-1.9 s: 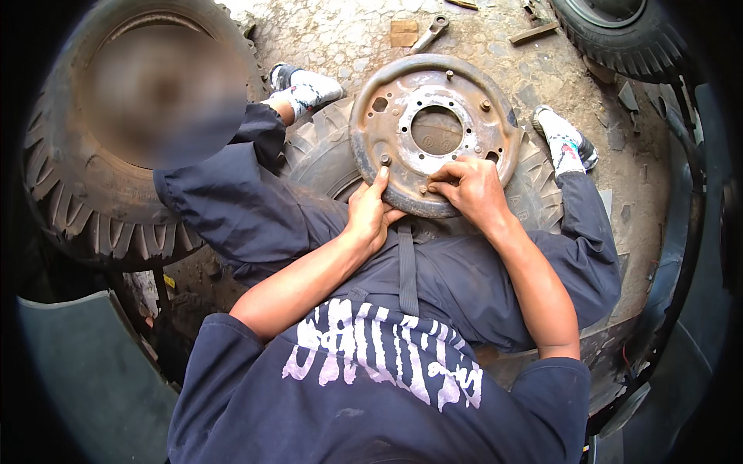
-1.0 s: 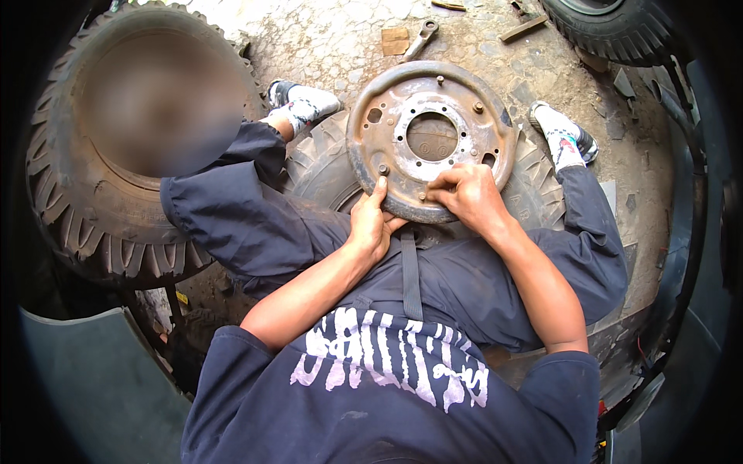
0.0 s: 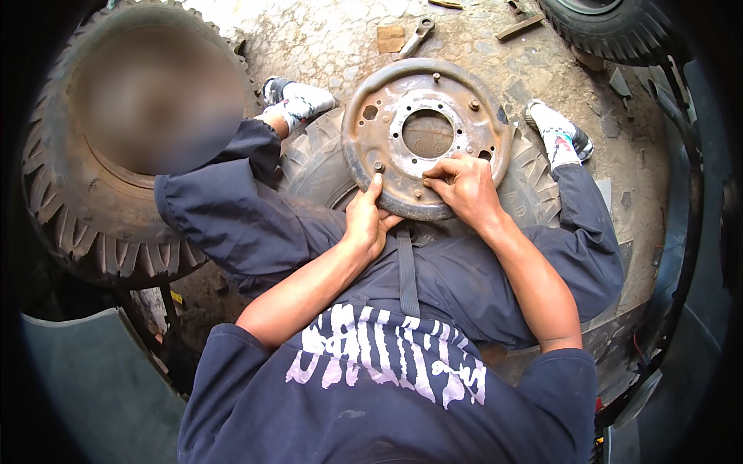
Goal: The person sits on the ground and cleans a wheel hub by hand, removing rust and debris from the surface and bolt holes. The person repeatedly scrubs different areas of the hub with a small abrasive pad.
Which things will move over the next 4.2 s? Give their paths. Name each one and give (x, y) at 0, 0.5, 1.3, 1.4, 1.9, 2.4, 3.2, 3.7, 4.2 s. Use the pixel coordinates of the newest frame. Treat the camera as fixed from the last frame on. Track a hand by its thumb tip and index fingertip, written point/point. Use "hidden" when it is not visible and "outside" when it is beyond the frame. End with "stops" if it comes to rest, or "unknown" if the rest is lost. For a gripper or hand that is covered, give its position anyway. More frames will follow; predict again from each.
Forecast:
small brown piece of sandpaper: (425, 177) (424, 183) (423, 189) (426, 177) (439, 190) (433, 193) (451, 205) (423, 211) (420, 209)
right hand: (430, 185)/(431, 175) (432, 189)/(432, 180) (430, 189)/(432, 181) (430, 188)/(432, 180) (443, 193)/(446, 184) (439, 196)/(440, 187) (456, 207)/(450, 201) (438, 214)/(429, 204) (431, 214)/(424, 202)

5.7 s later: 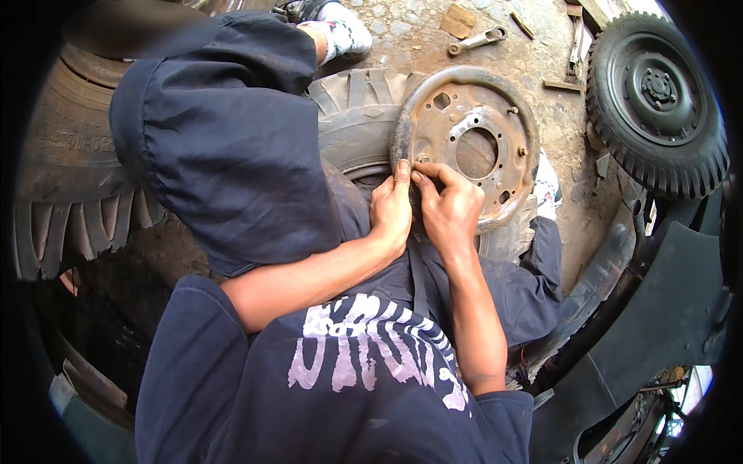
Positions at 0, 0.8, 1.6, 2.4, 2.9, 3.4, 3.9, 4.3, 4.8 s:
small brown piece of sandpaper: (414, 169) (416, 182) (501, 170) (483, 164) (482, 162) (487, 168) (494, 168) (487, 167) (480, 170)
left hand: (401, 165)/(412, 177) (394, 157)/(408, 167) (469, 159)/(468, 145) (482, 163)/(483, 151) (479, 174)/(475, 151) (470, 176)/(486, 154) (474, 175)/(498, 155) (475, 176)/(481, 154) (476, 168)/(472, 159)
right hand: (425, 180)/(425, 174) (426, 184)/(425, 176) (505, 182)/(507, 161) (483, 178)/(491, 153) (486, 175)/(490, 156) (495, 178)/(509, 159) (491, 185)/(504, 157) (486, 180)/(496, 166) (485, 179)/(493, 164)

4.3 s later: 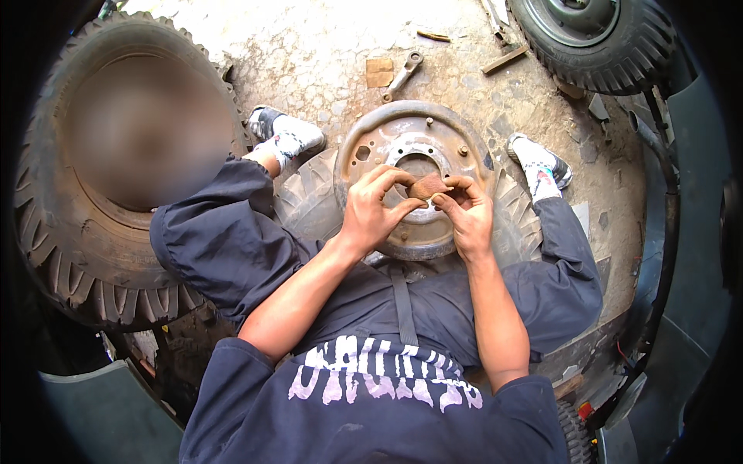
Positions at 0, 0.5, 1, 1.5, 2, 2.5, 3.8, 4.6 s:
small brown piece of sandpaper: (427, 187) (424, 193) (421, 196) (421, 196) (419, 191) (417, 193) (409, 191) (424, 193)
left hand: (418, 200)/(412, 179) (416, 193)/(415, 187) (415, 191)/(414, 182) (414, 190)/(412, 184) (412, 189)/(414, 184) (408, 194)/(402, 184) (401, 185)/(400, 174) (418, 204)/(427, 189)
right hand: (435, 198)/(441, 181) (432, 198)/(437, 180) (428, 199)/(431, 182) (428, 197)/(429, 177) (425, 192)/(429, 174) (412, 211)/(413, 186) (414, 198)/(413, 191) (431, 193)/(422, 188)

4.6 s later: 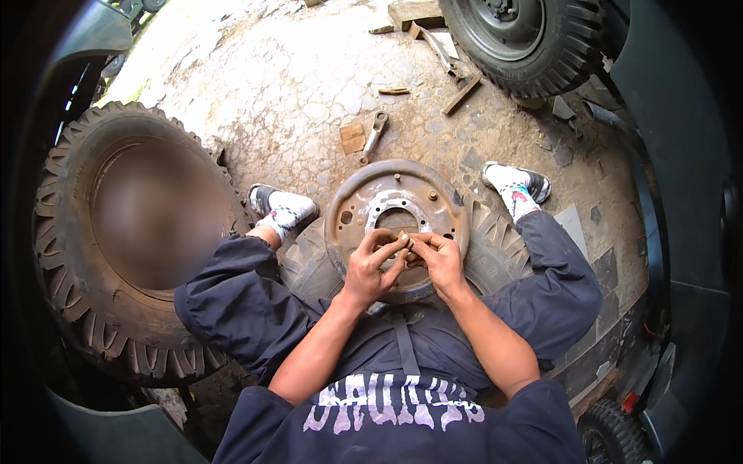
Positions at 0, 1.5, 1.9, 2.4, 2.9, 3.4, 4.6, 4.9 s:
small brown piece of sandpaper: (405, 241) (398, 238) (403, 236) (397, 239) (398, 241) (398, 245) (474, 235) (473, 229)
left hand: (401, 252)/(405, 238) (392, 241)/(392, 231) (395, 247)/(392, 235) (393, 245)/(390, 237) (393, 244)/(391, 237) (391, 243)/(388, 233) (441, 267)/(428, 222) (446, 276)/(431, 224)
right hand: (412, 240)/(404, 238) (402, 244)/(396, 237) (402, 247)/(401, 226) (401, 245)/(397, 232) (404, 243)/(401, 236) (399, 254)/(403, 232) (468, 236)/(474, 228) (466, 229)/(472, 221)

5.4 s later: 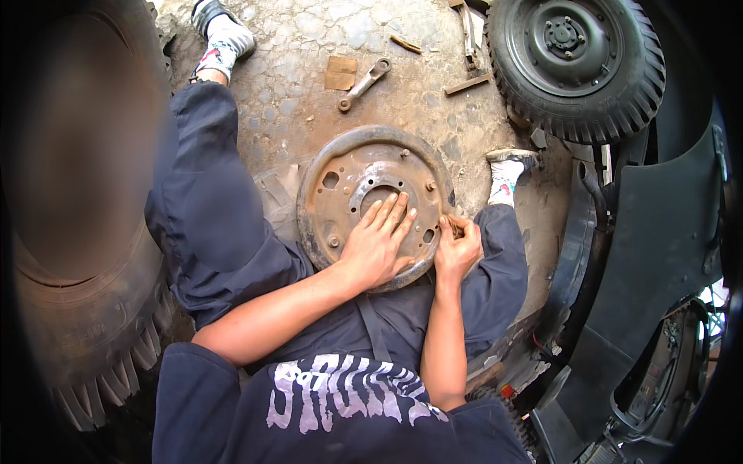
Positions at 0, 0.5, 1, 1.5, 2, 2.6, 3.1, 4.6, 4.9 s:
small brown piece of sandpaper: (450, 224) (456, 249) (434, 220) (406, 215) (373, 190) (367, 188) (363, 178) (369, 166) (356, 158)
left hand: (411, 258)/(412, 209) (398, 211)/(388, 192) (377, 165)/(356, 143) (336, 151)/(324, 141) (341, 147)/(328, 142) (345, 152)/(329, 148) (346, 148)/(330, 144) (297, 154)/(288, 143) (301, 143)/(305, 138)
right hand: (443, 223)/(451, 223) (450, 246)/(453, 237) (435, 220)/(434, 214) (400, 218)/(406, 208) (369, 193)/(370, 184) (361, 190)/(368, 180) (362, 177)/(370, 173) (366, 171)/(374, 160) (356, 159)/(367, 150)

